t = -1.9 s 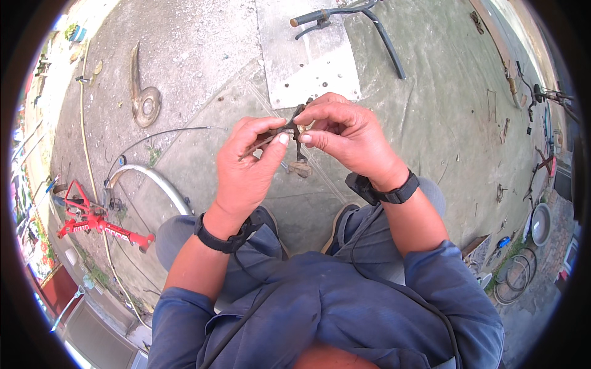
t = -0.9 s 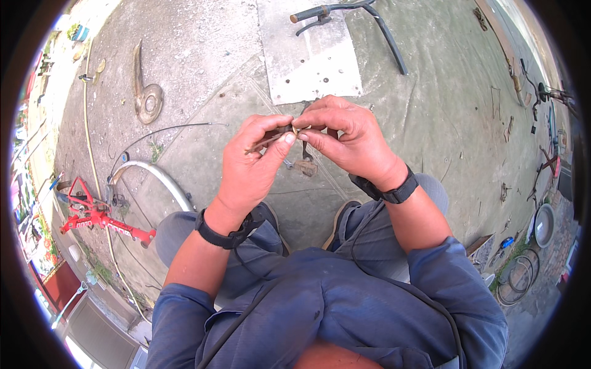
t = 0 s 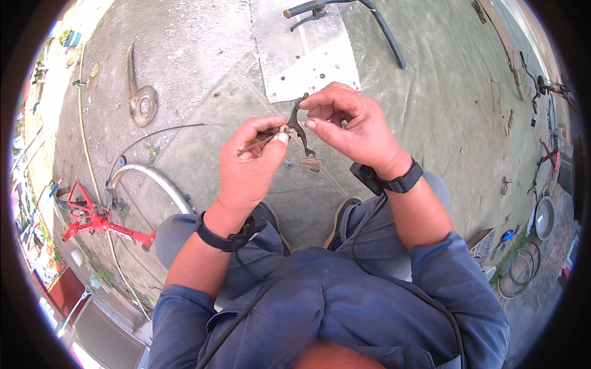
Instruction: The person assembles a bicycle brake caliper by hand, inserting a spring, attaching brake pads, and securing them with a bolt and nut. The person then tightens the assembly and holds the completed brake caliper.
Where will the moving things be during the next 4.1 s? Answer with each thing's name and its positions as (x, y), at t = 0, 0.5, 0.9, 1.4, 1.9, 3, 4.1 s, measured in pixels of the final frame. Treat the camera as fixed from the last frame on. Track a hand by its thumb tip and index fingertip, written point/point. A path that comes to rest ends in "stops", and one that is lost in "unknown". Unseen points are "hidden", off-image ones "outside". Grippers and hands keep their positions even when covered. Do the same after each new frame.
brake caliper arm with pivot bolt: (297, 127) (279, 121) (272, 123) (274, 121) (279, 126) (287, 130) (294, 143)
curved brake caliper arm with pad: hidden (356, 130) (353, 131) (344, 104) (328, 100) (333, 99) (293, 132)
rusty wire brake spring: (259, 142) (236, 137) (232, 140) (237, 139) (246, 140) (256, 140) (251, 147)
left hand: (282, 138)/(281, 120) (260, 131)/(259, 114) (253, 133)/(251, 115) (259, 134)/(255, 115) (269, 136)/(265, 118) (278, 136)/(275, 120) (280, 137)/(277, 123)
right hand: (312, 126)/(306, 106) (369, 118)/(376, 111) (362, 133)/(360, 128) (346, 116)/(350, 112) (340, 109)/(327, 105) (343, 93)/(329, 94) (299, 130)/(289, 126)

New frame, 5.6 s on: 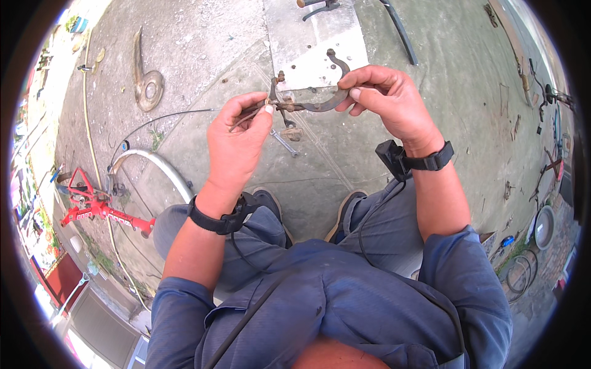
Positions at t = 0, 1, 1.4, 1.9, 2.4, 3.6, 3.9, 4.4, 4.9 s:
brake caliper arm with pivot bolt: (280, 106) (289, 105) (284, 105) (295, 114) (314, 141) (313, 137) (311, 135) (315, 136) (324, 135)
curved brake caliper arm with pad: (328, 104) (320, 110) (332, 93) (334, 128) (305, 136) (294, 129) (295, 128) (297, 126) (301, 122)
rusty wire brake spring: (247, 116) (253, 118) (253, 113) (269, 121) (281, 132) (274, 131) (275, 129) (276, 134) (276, 138)
left hand: (269, 111)/(263, 95) (279, 112)/(274, 97) (274, 108)/(270, 94) (288, 120)/(285, 103) (297, 134)/(305, 117) (297, 136)/(301, 112) (295, 134)/(299, 112) (300, 134)/(302, 109) (295, 142)/(294, 105)
right hand: (353, 92)/(340, 83) (338, 100)/(328, 80) (354, 94)/(344, 76) (345, 125)/(339, 119) (320, 129)/(312, 127) (312, 124)/(311, 120) (307, 125)/(311, 120) (309, 116)/(299, 118) (315, 108)/(305, 111)

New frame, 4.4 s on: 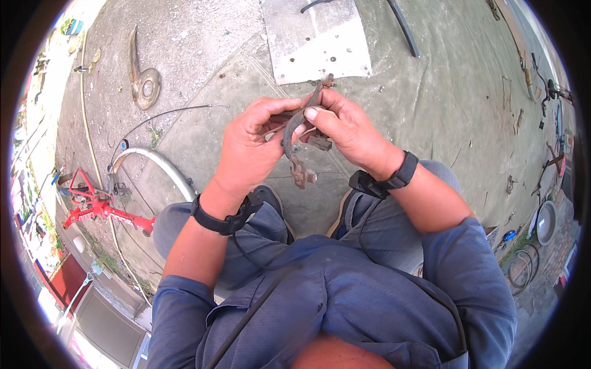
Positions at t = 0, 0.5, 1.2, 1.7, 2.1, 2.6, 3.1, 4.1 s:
brake caliper arm with pivot bolt: (314, 132) (323, 131) (330, 126) (334, 126) (335, 125) (333, 124) (324, 126) (317, 111)
curved brake caliper arm with pad: (295, 122) (299, 118) (302, 114) (307, 113) (309, 113) (306, 110) (296, 115) (303, 123)
left hand: (298, 130)/(300, 104) (294, 138)/(291, 99) (278, 149)/(289, 108) (286, 156)/(291, 106) (300, 164)/(302, 111) (294, 149)/(297, 106) (293, 131)/(292, 104) (287, 140)/(296, 102)
right hand: (308, 111)/(297, 113) (313, 103)/(304, 106) (317, 97)/(308, 106) (318, 94)/(314, 106) (319, 95)/(319, 108) (316, 93)/(315, 106) (306, 110)/(305, 113) (321, 127)/(312, 113)

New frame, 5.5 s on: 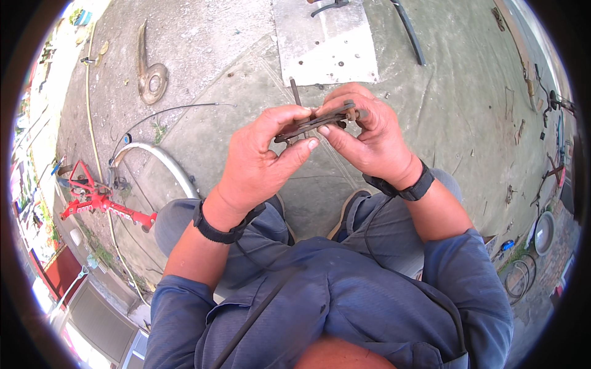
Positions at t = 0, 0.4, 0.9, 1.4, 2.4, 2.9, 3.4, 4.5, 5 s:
brake caliper arm with pivot bolt: (323, 118) (326, 117) (330, 117) (335, 114) (330, 118) (326, 124) (320, 131) (323, 122) (319, 133)
curved brake caliper arm with pad: (309, 126) (309, 126) (308, 123) (309, 115) (312, 129) (309, 137) (307, 142) (317, 145) (315, 152)
left hand: (312, 144)/(306, 112) (314, 143)/(301, 110) (310, 145)/(299, 109) (298, 139)/(300, 100) (309, 139)/(311, 112) (312, 143)/(317, 122) (315, 145)/(305, 117) (284, 153)/(300, 124) (282, 125)/(291, 98)
right hand: (323, 129)/(323, 113) (325, 130)/(323, 116) (326, 129)/(323, 116) (327, 120)/(322, 104) (338, 125)/(335, 101) (343, 127)/(336, 116) (340, 131)/(323, 123) (351, 129)/(334, 120) (347, 137)/(328, 126)

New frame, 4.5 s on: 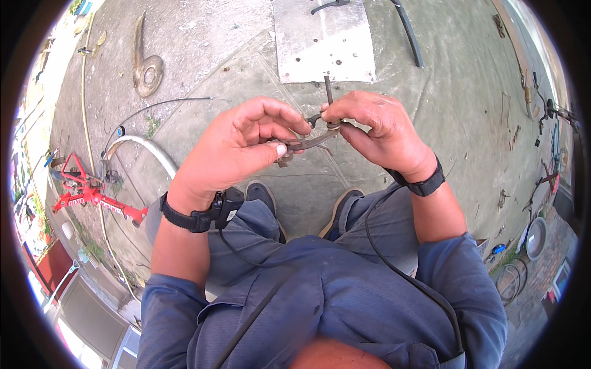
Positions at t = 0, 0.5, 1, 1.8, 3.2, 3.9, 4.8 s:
brake caliper arm with pivot bolt: (319, 119) (314, 130) (312, 134) (309, 133) (345, 128) (333, 163) (347, 142)
curved brake caliper arm with pad: (312, 142) (309, 149) (310, 155) (314, 157) (405, 164) (399, 174) (404, 134)
rusty wire brake spring: hidden hidden (283, 115) (277, 99) (267, 47) (289, 58) (288, 56)
left hand: (279, 149)/(296, 120) (277, 121)/(287, 94) (290, 122)/(293, 94) (281, 103)/(278, 89) (280, 57)/(295, 47) (318, 69)/(336, 79) (293, 80)/(322, 63)
right hand: (347, 127)/(331, 117) (343, 135)/(324, 123) (339, 143)/(318, 131) (342, 141)/(326, 128) (379, 140)/(384, 110) (379, 178)/(367, 140) (370, 150)/(377, 113)

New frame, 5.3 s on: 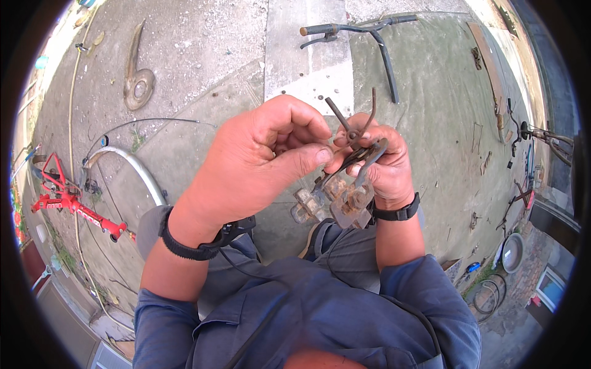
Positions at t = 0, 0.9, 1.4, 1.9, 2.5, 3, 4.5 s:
brake caliper arm with pivot bolt: (334, 170) (349, 162) (354, 171) (361, 176) (362, 178) (341, 142) (315, 138)
curved brake caliper arm with pad: (372, 159) (351, 184) (353, 202) (361, 210) (365, 211) (344, 161) (306, 122)
rusty wire brake spring: (358, 136) (364, 159) (355, 177) (375, 188) (370, 188) (358, 133) (324, 102)
left hand: (322, 154)/(323, 134) (324, 171)/(332, 160) (332, 185)/(332, 174) (335, 191)/(339, 179) (335, 192)/(339, 181) (327, 167)/(327, 148) (292, 129)/(293, 102)
right hand: (351, 175)/(357, 140) (355, 176)/(365, 144) (362, 186)/(363, 162) (358, 189)/(364, 168) (358, 193)/(361, 168) (353, 165)/(340, 125) (329, 128)/(327, 108)

